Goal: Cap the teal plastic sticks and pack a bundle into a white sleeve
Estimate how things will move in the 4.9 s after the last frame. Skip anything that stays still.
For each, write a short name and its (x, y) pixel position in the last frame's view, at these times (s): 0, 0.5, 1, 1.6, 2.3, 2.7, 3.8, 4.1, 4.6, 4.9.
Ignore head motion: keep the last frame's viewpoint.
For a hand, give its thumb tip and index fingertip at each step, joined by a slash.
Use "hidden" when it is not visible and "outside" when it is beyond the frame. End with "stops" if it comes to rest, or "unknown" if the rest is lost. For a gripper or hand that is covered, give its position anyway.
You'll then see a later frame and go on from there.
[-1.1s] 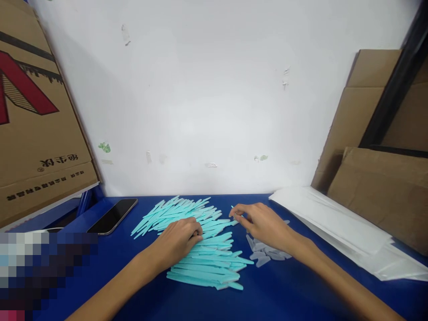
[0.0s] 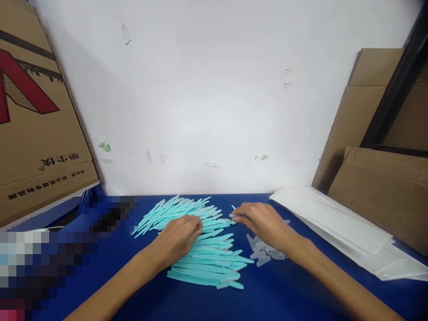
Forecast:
teal plastic stick: (203, 229) (207, 225) (194, 213) hidden hidden hidden hidden hidden hidden hidden
teal plastic stick: hidden hidden hidden (202, 238) (200, 222) (202, 224) (207, 225) (210, 227) (199, 209) hidden
clear plastic cap: hidden hidden hidden (248, 240) (239, 239) (237, 236) (229, 222) (223, 224) hidden hidden
left hand: (199, 229)/(199, 234) (202, 225)/(204, 230) (194, 216)/(197, 213) (197, 236)/(196, 242) (197, 221)/(197, 227) (198, 224)/(202, 226) (205, 225)/(209, 226) (206, 230)/(212, 229) (196, 217)/(203, 211) (202, 229)/(205, 230)
right hand: (235, 216)/(233, 219) (229, 224)/(227, 227) (236, 215)/(230, 210) (248, 242)/(251, 243) (240, 227)/(239, 227) (242, 235)/(242, 238) (236, 220)/(236, 226) (233, 225)/(227, 231) (235, 220)/(233, 217) (258, 233)/(256, 233)

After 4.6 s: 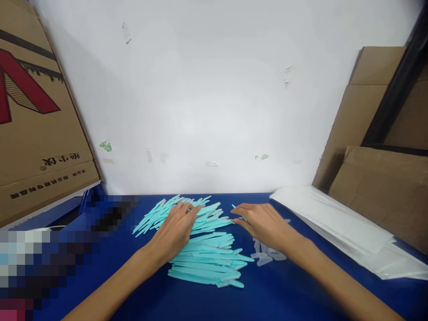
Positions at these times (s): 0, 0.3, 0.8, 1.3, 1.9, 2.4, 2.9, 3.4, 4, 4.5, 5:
teal plastic stick: hidden (204, 236) (203, 234) (205, 225) (208, 225) (208, 225) (199, 211) hidden hidden hidden hidden
clear plastic cap: hidden (256, 232) (244, 233) (233, 220) (228, 221) (222, 223) hidden hidden hidden hidden hidden
clear plastic cap: hidden hidden hidden hidden hidden hidden hidden (241, 239) (236, 232) stops
left hand: (196, 216)/(203, 210) (202, 229)/(205, 229) (200, 234)/(199, 239) (203, 224)/(203, 228) (204, 227)/(206, 230) (202, 225)/(206, 229) (195, 219)/(201, 218) (206, 236)/(204, 242) (206, 237)/(204, 243) (212, 239)/(207, 243) (209, 235)/(204, 240)
right hand: (235, 219)/(233, 217) (258, 232)/(256, 232) (248, 230)/(251, 234) (237, 218)/(235, 219) (235, 221)/(230, 221) (228, 227)/(221, 225) (249, 228)/(245, 230) (248, 240)/(251, 243) (241, 235)/(245, 237) stops

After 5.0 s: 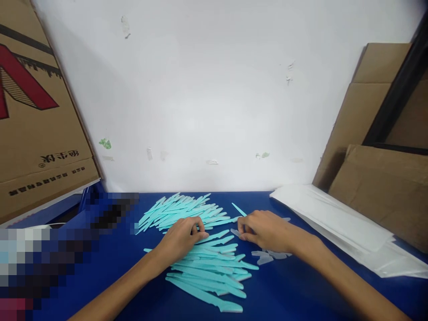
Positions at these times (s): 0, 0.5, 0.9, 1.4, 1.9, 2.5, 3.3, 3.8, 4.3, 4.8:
teal plastic stick: (208, 238) (204, 227) (207, 224) (207, 223) (207, 223) (209, 223) (202, 210) hidden hidden hidden
clear plastic cap: (235, 232) (234, 227) (233, 227) (231, 226) (231, 225) (229, 220) hidden hidden hidden hidden
clear plastic cap: hidden hidden hidden hidden hidden hidden hidden (259, 256) (239, 233) (230, 238)
left hand: (209, 233)/(204, 237) (205, 227)/(203, 232) (204, 222)/(205, 225) (204, 221)/(204, 225) (203, 221)/(203, 224) (206, 221)/(206, 225) (198, 215)/(205, 212) (212, 239)/(211, 241) (212, 240)/(209, 245) (212, 242)/(210, 244)
right hand: (241, 235)/(245, 237) (241, 230)/(243, 233) (240, 229)/(240, 232) (239, 229)/(239, 232) (239, 221)/(238, 226) (235, 220)/(233, 227) (237, 221)/(229, 214) (264, 256)/(261, 250) (243, 236)/(245, 239) (233, 240)/(234, 243)

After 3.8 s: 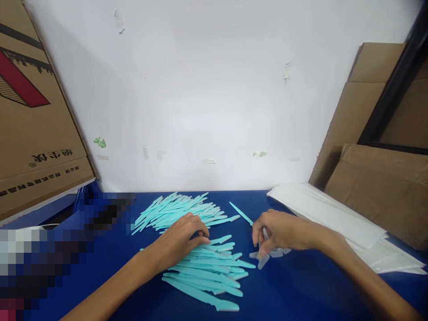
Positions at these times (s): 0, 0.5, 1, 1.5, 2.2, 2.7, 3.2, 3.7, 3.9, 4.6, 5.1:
teal plastic stick: (210, 242) (210, 243) (209, 241) (205, 226) (207, 222) (208, 221) (207, 219) (209, 222) (209, 222) hidden hidden
clear plastic cap: (255, 254) (236, 232) (227, 237) (230, 223) (232, 216) (232, 211) (229, 213) (225, 219) (224, 220) hidden hidden
clear plastic cap: hidden hidden hidden hidden hidden hidden hidden hidden hidden (255, 242) (234, 221)
left hand: (209, 238)/(208, 241) (209, 239)/(206, 244) (209, 242)/(207, 243) (203, 222)/(201, 228) (204, 222)/(205, 228) (207, 224)/(206, 229) (203, 218)/(207, 222) (204, 222)/(209, 225) (205, 223)/(209, 225) (201, 236)/(201, 239) (199, 234)/(196, 238)
right hand: (260, 255)/(258, 249) (240, 235)/(241, 237) (230, 239)/(231, 242) (234, 223)/(234, 222) (234, 214)/(233, 212) (235, 209)/(238, 211) (235, 210)/(239, 211) (230, 217)/(233, 218) (228, 218)/(230, 219) (256, 244)/(254, 241) (236, 223)/(235, 225)

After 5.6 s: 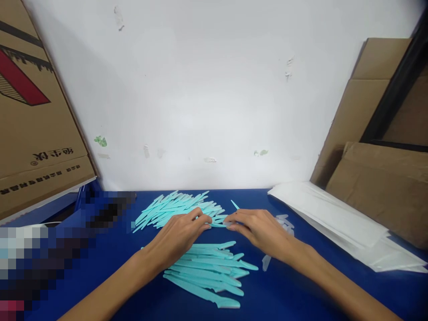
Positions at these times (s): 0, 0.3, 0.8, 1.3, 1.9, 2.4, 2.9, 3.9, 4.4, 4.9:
teal plastic stick: hidden hidden hidden (214, 246) (210, 242) (210, 222) (213, 228) hidden hidden hidden
clear plastic cap: (266, 262) (266, 262) (266, 262) (263, 261) (237, 232) (231, 218) (224, 225) hidden hidden hidden
teal plastic stick: hidden hidden hidden hidden hidden (214, 247) (214, 247) (213, 246) (209, 226) (208, 222)
clear plastic cap: hidden hidden hidden hidden hidden hidden hidden (272, 255) (242, 227) (235, 220)
left hand: (207, 227)/(210, 225) (207, 225)/(214, 223) (209, 226)/(218, 223) (212, 241)/(214, 245) (211, 239)/(207, 242) (206, 222)/(210, 221) (211, 228)/(217, 228) (213, 246)/(209, 251) (208, 229)/(208, 231) (208, 224)/(210, 222)
right hand: (230, 227)/(224, 224) (228, 228)/(221, 224) (227, 229)/(219, 221) (270, 267)/(261, 256) (238, 231)/(237, 234) (235, 221)/(228, 217) (228, 228)/(224, 227) (273, 254)/(270, 256) (243, 223)/(245, 231) (241, 221)/(228, 206)

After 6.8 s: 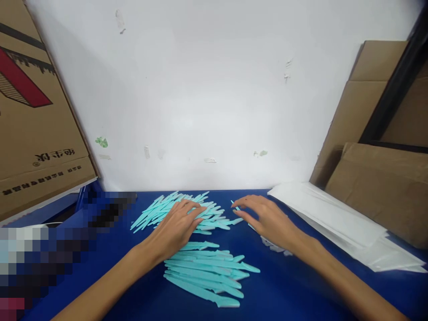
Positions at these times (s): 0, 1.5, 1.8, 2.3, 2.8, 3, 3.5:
teal plastic stick: hidden (209, 221) (208, 220) (210, 220) (213, 226) (205, 213) hidden
left hand: (201, 219)/(208, 212) (205, 224)/(208, 223) (203, 223)/(209, 221) (206, 223)/(212, 222) (209, 228)/(215, 227) (202, 219)/(210, 214) (201, 235)/(200, 240)
right hand: (237, 213)/(232, 209) (237, 221)/(232, 221) (236, 218)/(230, 218) (231, 221)/(229, 223) (227, 228)/(227, 233) (235, 220)/(233, 218) (263, 231)/(262, 228)

